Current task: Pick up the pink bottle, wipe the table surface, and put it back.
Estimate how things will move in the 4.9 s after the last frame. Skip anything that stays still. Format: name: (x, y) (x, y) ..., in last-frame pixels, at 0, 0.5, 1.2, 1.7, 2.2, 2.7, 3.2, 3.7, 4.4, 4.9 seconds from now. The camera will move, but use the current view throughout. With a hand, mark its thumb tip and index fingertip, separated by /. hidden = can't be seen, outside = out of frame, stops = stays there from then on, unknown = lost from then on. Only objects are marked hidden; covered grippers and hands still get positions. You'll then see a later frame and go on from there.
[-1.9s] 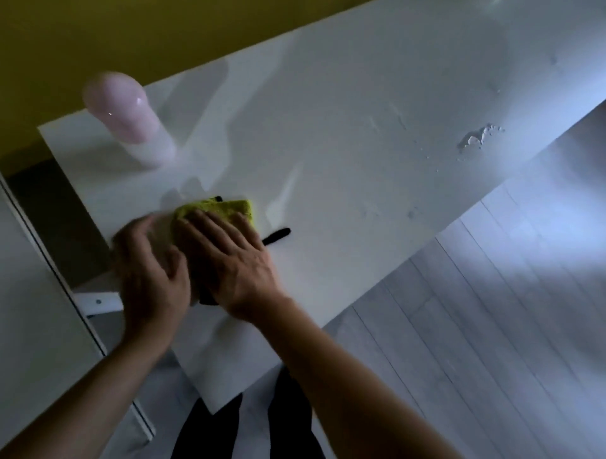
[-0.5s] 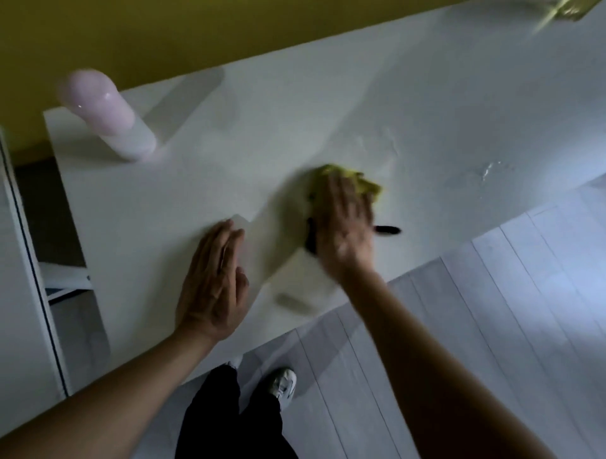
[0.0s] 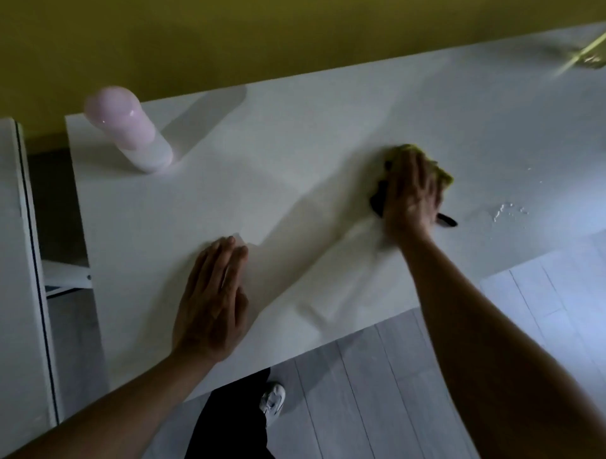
yellow and black cleaning cloth: (412, 180) (237, 196) (258, 144) (269, 97) (339, 86) (300, 127) (386, 160) (501, 235) (504, 205) (428, 148)
left hand: (235, 285)/(238, 245) (237, 287)/(236, 244) (234, 209)/(228, 180) (240, 203)/(230, 173) (238, 200)/(229, 174) (239, 203)/(230, 172) (237, 201)/(232, 173) (365, 227)/(367, 196) (388, 208)/(387, 177) (389, 204)/(383, 176)
right hand: (390, 178)/(405, 156) (226, 213)/(215, 183) (250, 156)/(240, 127) (250, 103)/(253, 69) (324, 82)/(337, 62) (284, 133)/(291, 109) (363, 166)/(383, 139) (489, 228)/(517, 213) (484, 208)/(509, 185) (409, 158)/(419, 125)

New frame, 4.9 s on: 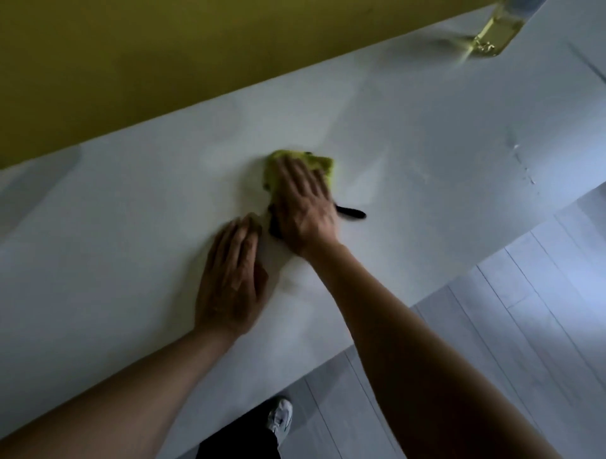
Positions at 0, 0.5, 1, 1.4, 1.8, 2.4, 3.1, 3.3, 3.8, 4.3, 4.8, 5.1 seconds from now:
yellow and black cleaning cloth: (298, 185) (331, 147) (300, 93) (207, 124) (392, 142) (386, 148) (485, 108) (411, 113) (510, 130) (493, 184) (405, 244) (477, 208)
left hand: (256, 259)/(250, 225) (253, 262)/(247, 227) (254, 265)/(248, 229) (255, 261)/(248, 227) (253, 262)/(246, 229) (310, 234)/(303, 200) (368, 169)/(355, 140) (369, 169)/(355, 138) (366, 168)/(356, 136) stops
right hand: (278, 200)/(284, 161) (306, 154)/(319, 122) (279, 96)/(288, 70) (192, 137)/(187, 108) (373, 142)/(391, 120) (369, 158)/(370, 130) (468, 105)/(482, 83) (397, 121)/(397, 95) (490, 135)/(503, 111) (478, 194)/(480, 166) (385, 264)/(391, 222) (459, 220)/(462, 190)

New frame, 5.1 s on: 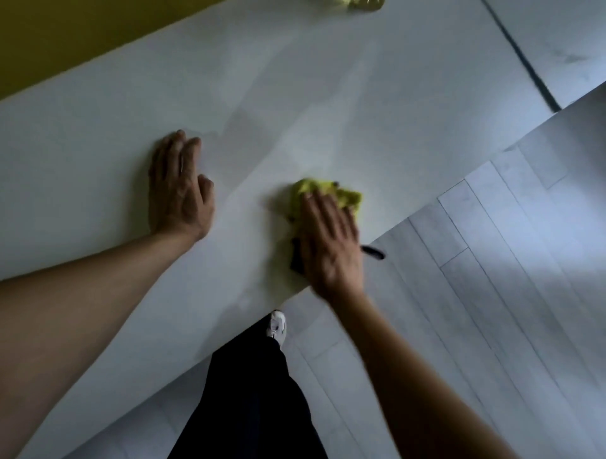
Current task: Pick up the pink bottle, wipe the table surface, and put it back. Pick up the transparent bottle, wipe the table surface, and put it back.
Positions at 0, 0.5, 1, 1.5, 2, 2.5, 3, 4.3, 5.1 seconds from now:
yellow and black cleaning cloth: (324, 218) (307, 202) (434, 125) (371, 91) (466, 70) (388, 72) (343, 27) (354, 52) outside
transparent bottle with blue cap: (367, 5) (367, 5) (367, 5) (367, 5) (367, 5) outside outside outside outside
left hand: (199, 174)/(190, 138) (210, 173)/(203, 139) (299, 131)/(302, 104) (318, 127)/(319, 101) (330, 110)/(319, 93) outside outside outside (271, 66)/(258, 42)
right hand: (304, 233)/(311, 196) (289, 211)/(296, 170) (420, 112)/(438, 82) (365, 82)/(369, 48) (464, 53)/(482, 22) (397, 56)/(401, 19) (346, 17)/outside (343, 46)/(345, 16) outside

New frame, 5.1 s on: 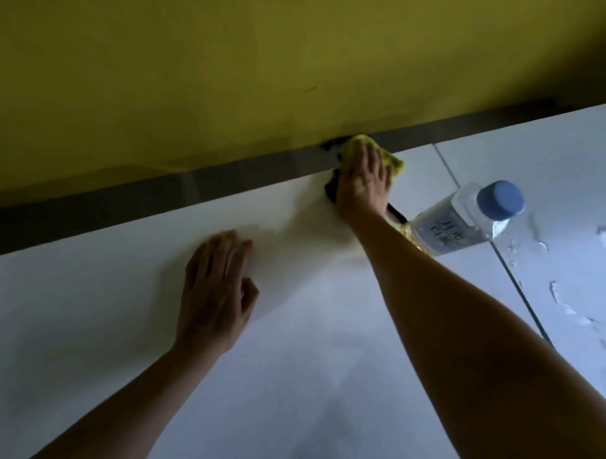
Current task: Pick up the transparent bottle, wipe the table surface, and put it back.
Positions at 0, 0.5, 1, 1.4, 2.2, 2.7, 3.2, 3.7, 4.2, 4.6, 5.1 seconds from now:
yellow and black cleaning cloth: (366, 168) (265, 191) (315, 245) (416, 355) (440, 351) (440, 351) (440, 351) (454, 335) (500, 319) (456, 229) (477, 281)
white table: (554, 199) (554, 199) (554, 199) (554, 199) (554, 199) (588, 222) (572, 210) (541, 212) stops
left hand: (245, 279)/(240, 244) (243, 275)/(240, 239) (245, 275)/(243, 243) (263, 297)/(264, 265) (506, 325)/(505, 295) (526, 294)/(525, 262) (520, 281)/(534, 252) (440, 309)/(433, 281) (440, 337)/(438, 297) stops
right hand: (347, 165)/(364, 140) (246, 193)/(246, 176) (301, 257)/(317, 226) (411, 383)/(442, 353) (594, 384)/(599, 379) (598, 357)/(549, 355) (605, 343)/(553, 344) (461, 337)/(493, 316) (543, 317)/(544, 319) (489, 224)/(489, 223) (508, 275)/(515, 275)

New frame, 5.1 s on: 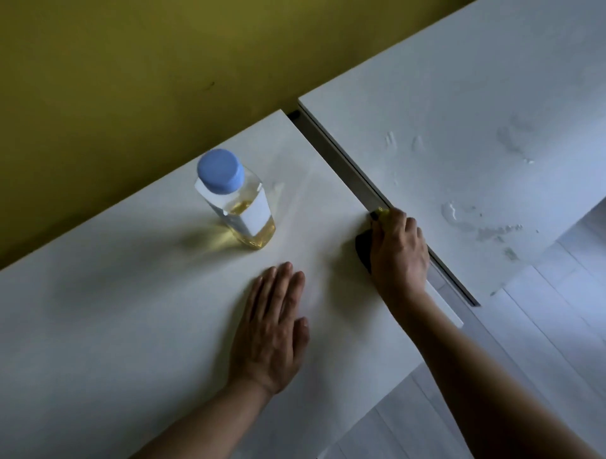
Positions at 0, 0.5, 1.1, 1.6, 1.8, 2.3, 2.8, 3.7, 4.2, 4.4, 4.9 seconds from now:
yellow and black cleaning cloth: (381, 237) (292, 129) (356, 203) (429, 300) (391, 341) (398, 330) (395, 349) (448, 306) (267, 449) (328, 399) (379, 366)
left hand: (302, 315)/(298, 274) (302, 314)/(297, 270) (301, 311)/(296, 270) (304, 317)/(298, 274) (302, 322)/(296, 276) outside/(239, 444) outside/(229, 450) outside/(232, 448) outside/(182, 454) outside outside
right hand: (381, 226)/(392, 223) (290, 110)/(298, 99) (354, 193)/(366, 189) (436, 316)/(478, 309) (383, 372)/(430, 371) (403, 356)/(425, 362) (399, 367)/(409, 383) (448, 322)/(456, 336) outside (309, 443)/(336, 448) (359, 404)/(377, 409)

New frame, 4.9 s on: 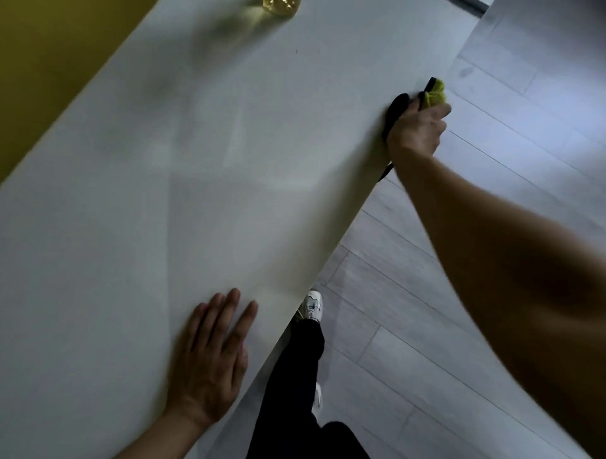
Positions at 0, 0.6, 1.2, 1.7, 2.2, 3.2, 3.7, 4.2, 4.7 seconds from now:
yellow and black cleaning cloth: (419, 107) (282, 331) (359, 207) (227, 420) (288, 323) outside outside outside outside
left hand: (241, 341)/(247, 301) (238, 335)/(243, 297) (239, 342)/(245, 301) (167, 390)/(178, 350) outside outside outside outside outside
right hand: (422, 96)/(433, 111) (276, 325)/(297, 319) (356, 202)/(376, 208) (215, 423)/(249, 403) (281, 325)/(305, 318) outside/(222, 458) outside outside outside

